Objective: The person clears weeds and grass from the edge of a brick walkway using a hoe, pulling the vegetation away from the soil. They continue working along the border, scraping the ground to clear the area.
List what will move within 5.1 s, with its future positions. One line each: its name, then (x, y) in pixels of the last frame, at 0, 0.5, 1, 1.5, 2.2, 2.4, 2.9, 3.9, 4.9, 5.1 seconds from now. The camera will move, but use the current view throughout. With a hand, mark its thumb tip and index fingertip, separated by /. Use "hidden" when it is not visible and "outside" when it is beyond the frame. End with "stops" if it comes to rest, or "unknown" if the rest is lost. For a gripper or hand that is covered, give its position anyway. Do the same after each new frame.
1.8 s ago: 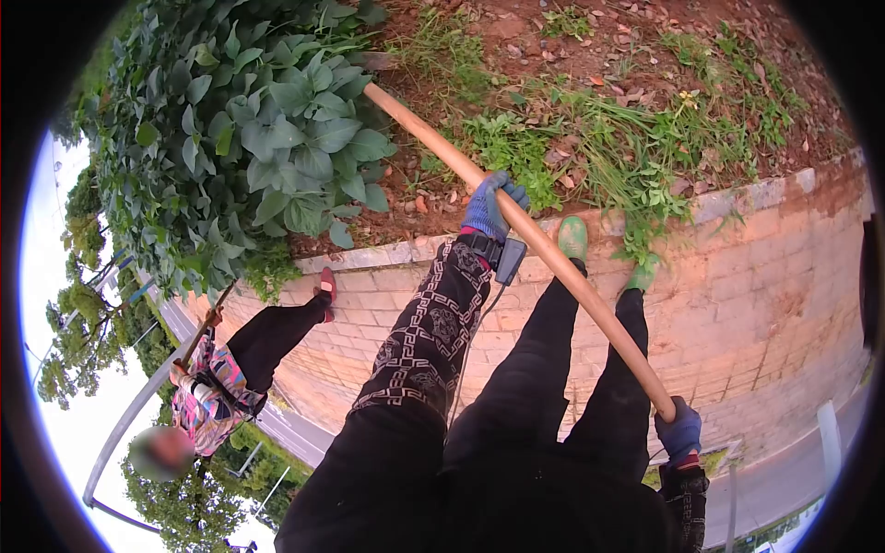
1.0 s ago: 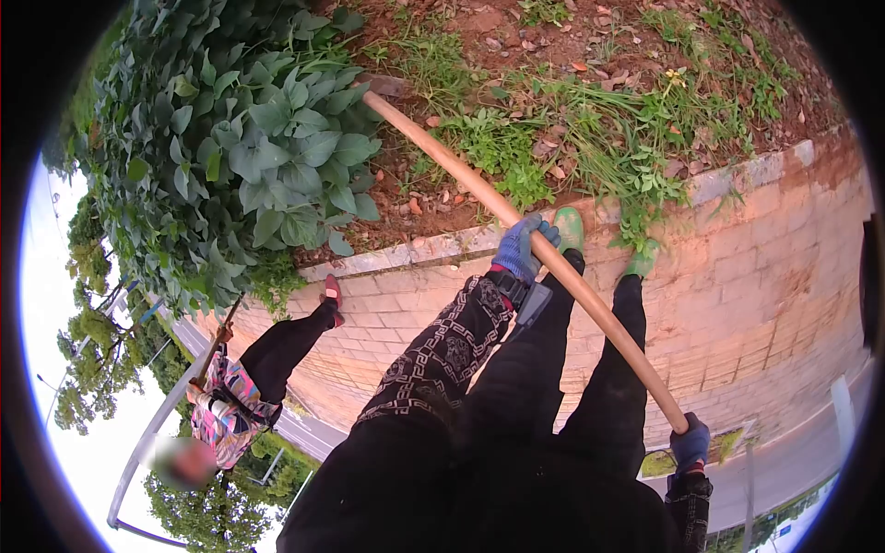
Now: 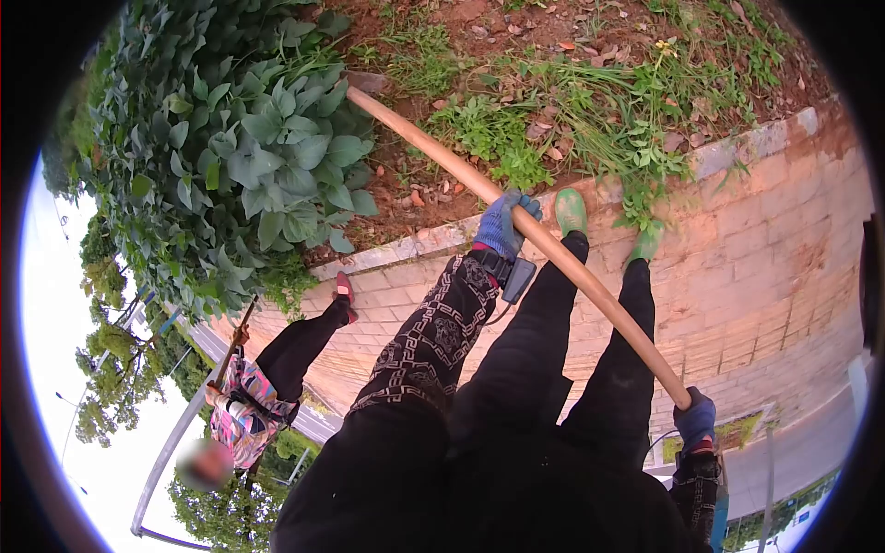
long wooden-handled hoe: (528, 225) (557, 269) (598, 261) (613, 276) (631, 298) (626, 289) (568, 252) (563, 243) (567, 238) (556, 224)
left hand: (517, 192)/(518, 194) (573, 255)/(572, 256) (621, 259)/(617, 256) (623, 261)/(620, 262) (607, 266)/(605, 262) (608, 260)/(605, 261) (483, 206)/(485, 209) (501, 203)/(500, 209) (494, 199)/(494, 206) (474, 183)/(477, 191)
right hand: (679, 405)/(684, 400) (698, 439)/(702, 437) (735, 436)/(740, 430) (735, 437)/(740, 435) (784, 394)/(786, 384) (800, 390)/(803, 382) (741, 324)/(742, 315) (751, 327)/(750, 319) (752, 308)/(749, 298) (731, 295)/(730, 291)

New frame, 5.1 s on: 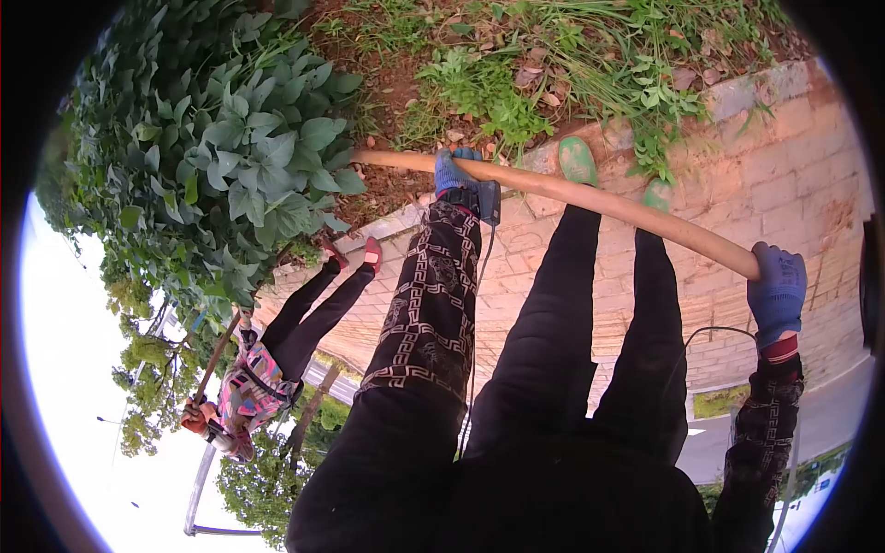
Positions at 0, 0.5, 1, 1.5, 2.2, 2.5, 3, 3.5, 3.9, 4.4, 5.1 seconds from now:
long wooden-handled hoe: (546, 185) (633, 237) (528, 274) (622, 299) (605, 301) (542, 374) (547, 461) (528, 503) (511, 534) (472, 516) (480, 532)
left hand: (452, 146)/(457, 154) (638, 224)/(642, 221) (487, 235)/(489, 237) (607, 274)/(610, 274) (485, 378)/(491, 371) (497, 392)/(505, 381) (482, 399)/(490, 388) (494, 409)/(503, 398) (486, 395)/(497, 389) (440, 393)/(460, 392) (454, 399)/(467, 395)

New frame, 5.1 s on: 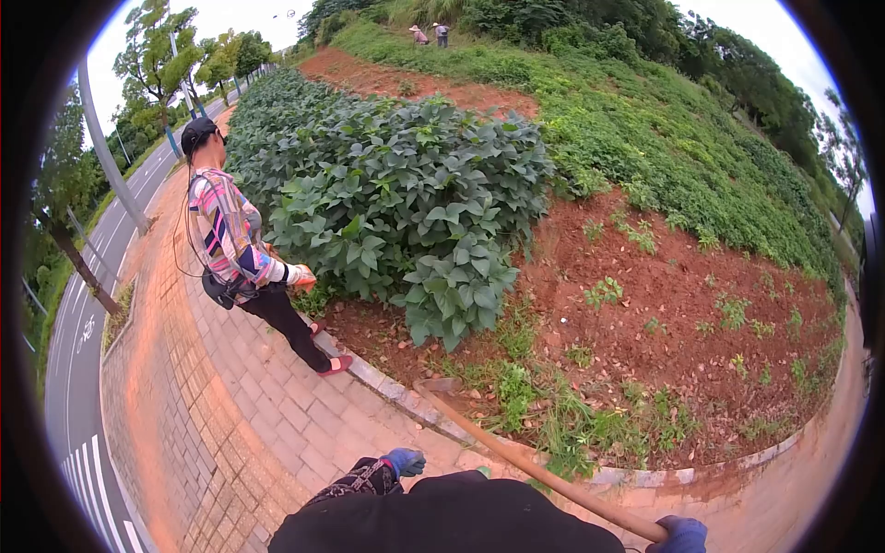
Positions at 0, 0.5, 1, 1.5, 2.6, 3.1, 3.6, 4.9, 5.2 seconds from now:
long wooden-handled hoe: (526, 465) (525, 468) (530, 465) (517, 467) (569, 472) (573, 473) (566, 479) (558, 501) (562, 505)
left hand: (422, 450)/(425, 459) (399, 467)/(403, 474) (417, 463)/(421, 471) (416, 471)/(417, 477) (495, 438)/(494, 448) (505, 427)/(505, 437) (495, 426)/(497, 436) (489, 438)/(492, 446) (490, 439)/(492, 448)
right hand: (656, 545)/(661, 527) (664, 524)/(666, 513) (668, 506)/(676, 494) (648, 520)/(657, 506) (686, 489)/(691, 490) (698, 476)/(704, 471) (698, 480)/(702, 474) (685, 516)/(686, 513) (684, 519)/(683, 518)

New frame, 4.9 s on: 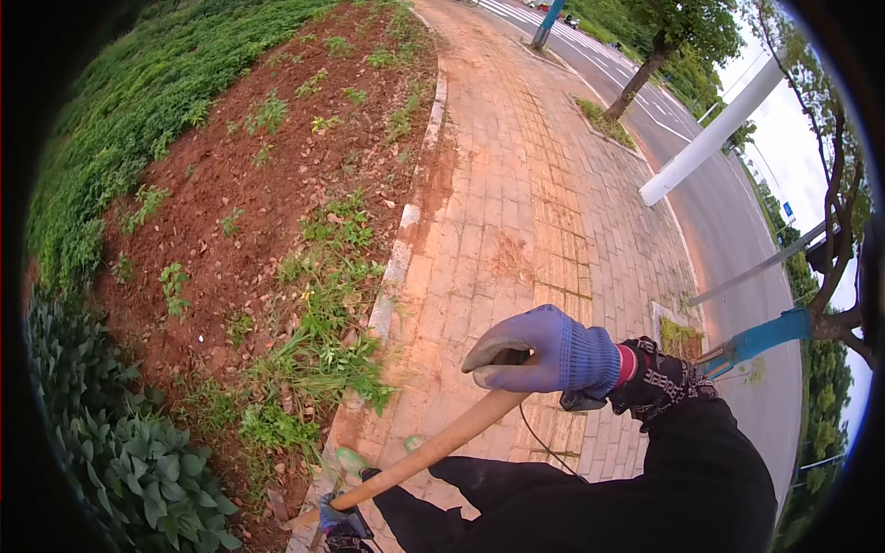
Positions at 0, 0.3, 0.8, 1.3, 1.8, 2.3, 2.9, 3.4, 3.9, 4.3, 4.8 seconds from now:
long wooden-handled hoe: (404, 469) (410, 464) (414, 463) (409, 468) (378, 486) (365, 482) (351, 473) (272, 454) (260, 480) (273, 458) (274, 446)
left hand: (325, 492)/(335, 487) (326, 495)/(337, 492) (330, 494)/(338, 493) (335, 493)/(342, 491) (345, 491)/(351, 487) (343, 483)/(350, 482) (342, 457)/(348, 458) (245, 440)/(248, 442) (238, 473)/(240, 475) (256, 446)/(259, 448) (256, 445)/(266, 447)
right hand: (491, 380)/(482, 366) (496, 376)/(490, 366) (504, 367)/(498, 358) (501, 365)/(491, 354) (511, 369)/(501, 359) (512, 367)/(502, 351) (580, 392)/(578, 383) (468, 451)/(465, 444) (432, 459)/(429, 454) (470, 452)/(465, 447) (471, 445)/(469, 439)

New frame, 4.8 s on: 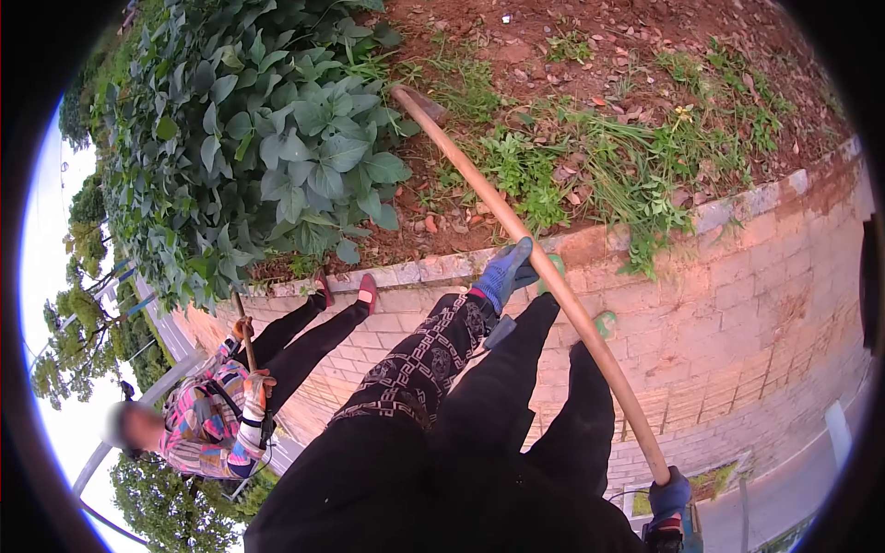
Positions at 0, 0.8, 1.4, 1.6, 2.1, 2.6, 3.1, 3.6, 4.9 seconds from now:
long wooden-handled hoe: (542, 263) (587, 250) (591, 256) (582, 254) (528, 175) (499, 175) (563, 222) (460, 157) (467, 175)
left hand: (523, 243)/(529, 247) (566, 285)/(565, 287) (599, 233)/(601, 243) (600, 242)/(600, 247) (545, 159)/(545, 164) (507, 154)/(507, 167) (589, 227)/(589, 232) (465, 138)/(464, 145) (478, 166)/(477, 173)
right hand: (658, 483)/(663, 478) (696, 450)/(700, 444) (689, 452)/(693, 445) (687, 448)/(689, 442) (660, 391)/(664, 384) (600, 409)/(600, 409) (653, 443)/(655, 440) (575, 348)/(581, 341) (595, 375)/(602, 370)

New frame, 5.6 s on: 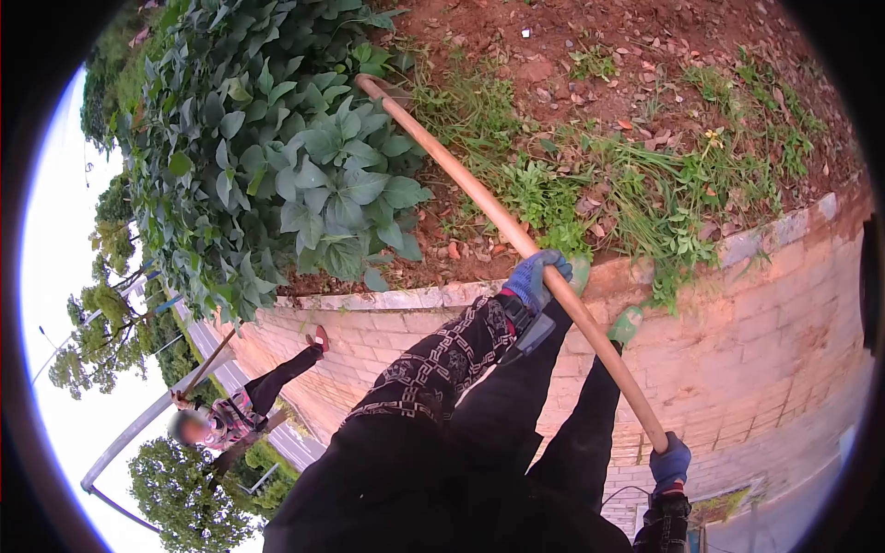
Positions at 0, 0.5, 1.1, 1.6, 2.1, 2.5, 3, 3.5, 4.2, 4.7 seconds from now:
long wooden-handled hoe: (526, 246) (541, 270) (512, 224) (555, 275) (560, 266) (505, 230) (601, 326) (521, 274) (635, 351) (561, 297)
left hand: (555, 252)/(554, 255) (567, 272)/(567, 275) (530, 218)/(530, 221) (579, 277)/(578, 279) (594, 277)/(594, 278) (512, 208)/(509, 215) (660, 387)/(661, 386) (530, 243)/(528, 247) (670, 386)/(668, 385) (578, 290)/(579, 291)
right hand: (657, 449)/(662, 443) (656, 462)/(662, 458) (638, 415)/(643, 411) (665, 462)/(669, 460) (671, 462)/(675, 459) (602, 439)/(609, 437) (700, 544)/(706, 542) (648, 455)/(660, 446) outside/(690, 551) (669, 500)/(673, 498)

